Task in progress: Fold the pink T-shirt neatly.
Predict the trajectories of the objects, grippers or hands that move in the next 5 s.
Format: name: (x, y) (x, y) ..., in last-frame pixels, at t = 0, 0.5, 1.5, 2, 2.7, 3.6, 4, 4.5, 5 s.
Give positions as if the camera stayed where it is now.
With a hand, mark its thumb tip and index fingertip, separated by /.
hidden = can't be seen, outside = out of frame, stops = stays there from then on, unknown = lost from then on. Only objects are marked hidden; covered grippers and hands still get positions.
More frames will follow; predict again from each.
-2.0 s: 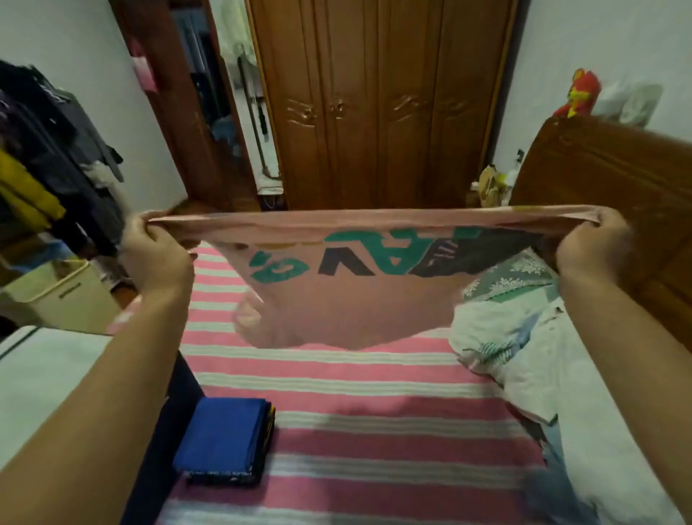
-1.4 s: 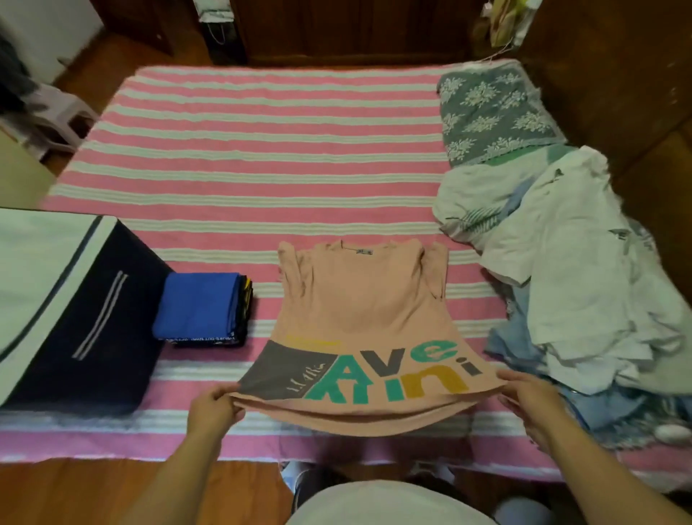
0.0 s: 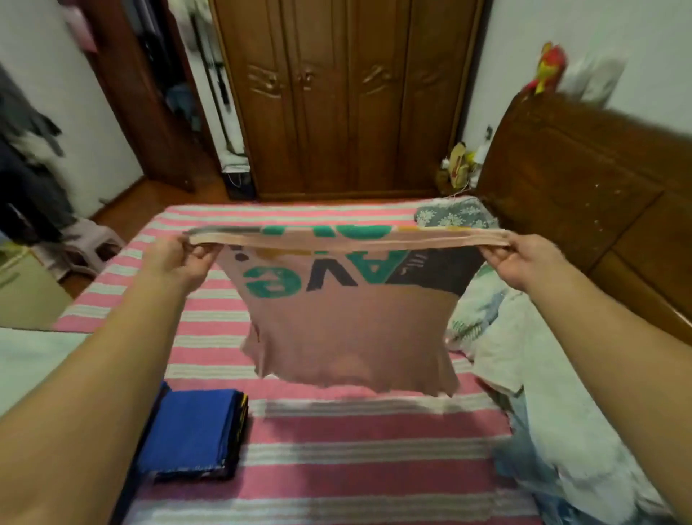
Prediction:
pink printed T-shirt: (351, 303) (336, 270) (345, 422) (345, 433) (358, 412) (361, 405) (357, 426) (357, 433) (356, 434)
left hand: (194, 242)/(205, 227) (148, 318)/(161, 297) outside (284, 491)/(286, 499) (383, 356)/(379, 343) (349, 362)/(354, 367) (371, 363)/(363, 364) (377, 365)/(368, 368) (364, 369)/(361, 371)
right hand: (504, 237)/(493, 232) (529, 281)/(505, 275) outside (458, 462)/(463, 456) (451, 354)/(452, 361) (389, 373)/(389, 364) (415, 413)/(416, 398) (396, 415)/(396, 399) (404, 418)/(400, 412)

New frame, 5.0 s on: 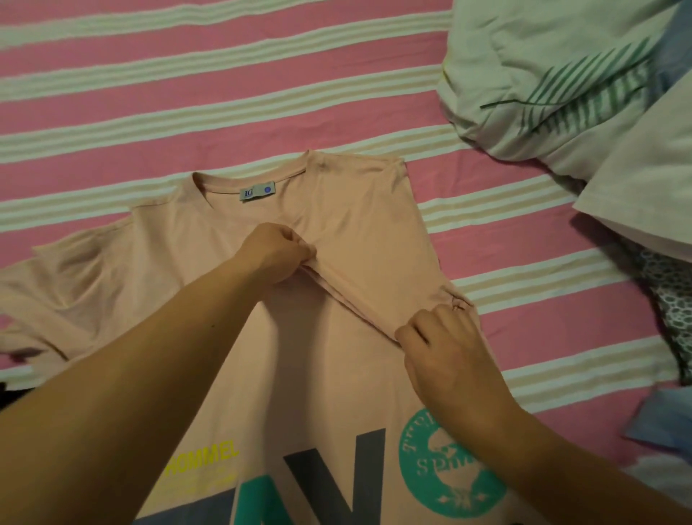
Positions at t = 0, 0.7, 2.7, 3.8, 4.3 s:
pink printed T-shirt: (314, 390) (299, 394) (218, 409) (222, 393) (234, 393)
left hand: (315, 248)/(308, 255) (337, 302)/(339, 283) (108, 326)/(119, 289) (212, 204)/(212, 206) (204, 209)/(205, 204)
right hand: (421, 353)/(411, 344) outside outside (268, 318)/(266, 330) (308, 321)/(317, 327)

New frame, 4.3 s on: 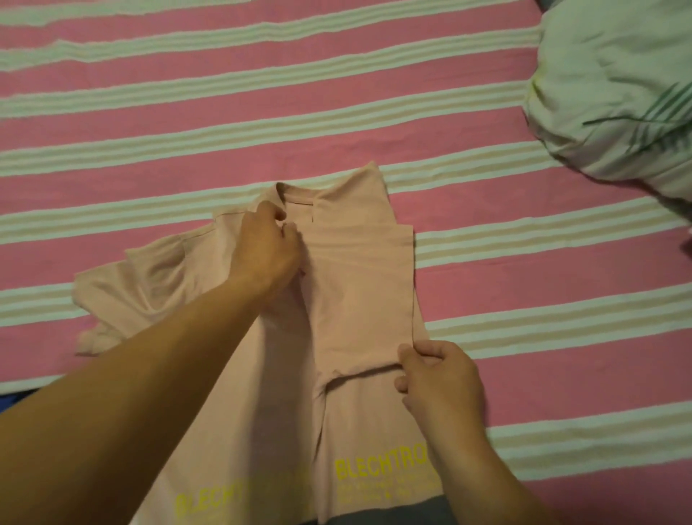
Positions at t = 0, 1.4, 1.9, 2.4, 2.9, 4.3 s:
pink printed T-shirt: (308, 411) (322, 397) (335, 396) (335, 396) (316, 405) (306, 422)
left hand: (290, 218)/(287, 214) (266, 228)/(261, 226) (290, 221)/(273, 217) (279, 225)/(271, 219) (357, 280)/(344, 241) (247, 367)/(242, 349)
right hand: (398, 341)/(406, 347) (367, 170)/(365, 154) (396, 171)/(395, 174) (375, 204)/(384, 171) (360, 250)/(355, 214) (275, 279)/(272, 296)

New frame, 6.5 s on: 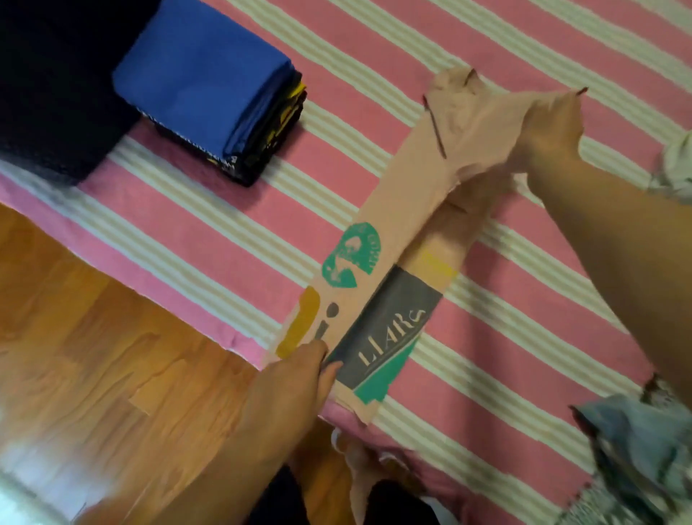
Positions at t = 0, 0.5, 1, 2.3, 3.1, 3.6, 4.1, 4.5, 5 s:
pink printed T-shirt: (405, 244) (415, 238) (422, 239) (421, 236) (430, 218) (431, 219) (457, 189) (431, 214) (438, 204)
left hand: (344, 360)/(329, 366) (382, 374)/(375, 378) (355, 391)/(347, 377) (439, 169)/(439, 164) (488, 91)/(483, 80) (504, 177)/(513, 148) (464, 91)/(471, 116) (457, 138)/(440, 114) (448, 192)/(442, 199)

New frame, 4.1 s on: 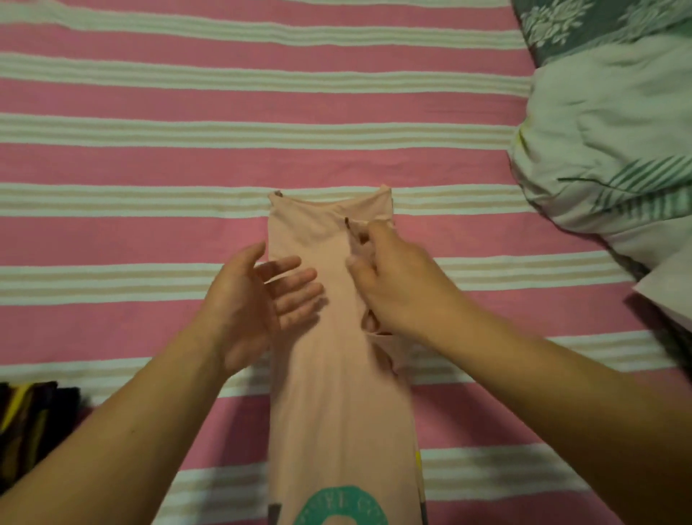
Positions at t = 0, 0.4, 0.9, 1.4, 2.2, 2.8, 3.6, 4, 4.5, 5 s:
pink printed T-shirt: (341, 401) (337, 401) (335, 401) (340, 408) (341, 410) (342, 411) (341, 488) (343, 495) (348, 486) (349, 496)
left hand: (271, 244)/(301, 260) (305, 292)/(269, 268) (337, 372)/(336, 374) (307, 262)/(299, 262) (342, 400)/(335, 425) (298, 332)/(293, 347) (259, 435)/(275, 407) (287, 423)/(282, 424) (335, 362)/(329, 313) outside
right hand: (348, 249)/(355, 243) (383, 246)/(380, 222) (350, 348)/(364, 319) (389, 376)/(394, 376) (404, 384)/(400, 382) (381, 221)/(391, 191) (414, 436)/(403, 418) (413, 400)/(412, 397) (347, 356)/(345, 307) outside

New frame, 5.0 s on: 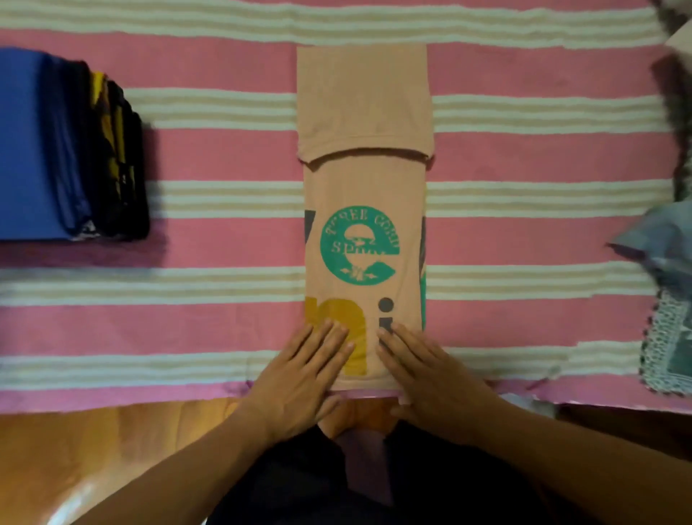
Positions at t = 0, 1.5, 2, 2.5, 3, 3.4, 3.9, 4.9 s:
pink printed T-shirt: (364, 222) (365, 242) (363, 316) (368, 286) (368, 280) (366, 288) (31, 406) (16, 321)
left hand: (338, 392)/(345, 340) (334, 347)/(347, 319) (302, 360)/(321, 343) (315, 257)/(309, 230) (340, 269)/(326, 227) (316, 269)/(326, 279) outside (91, 293)/(46, 270)
right hand: (393, 400)/(385, 343) (398, 347)/(381, 313) (416, 347)/(397, 329) (409, 229)/(415, 213) (398, 272)/(418, 230) (400, 270)/(392, 270) (62, 388)/(92, 360) (263, 337)/(258, 327)

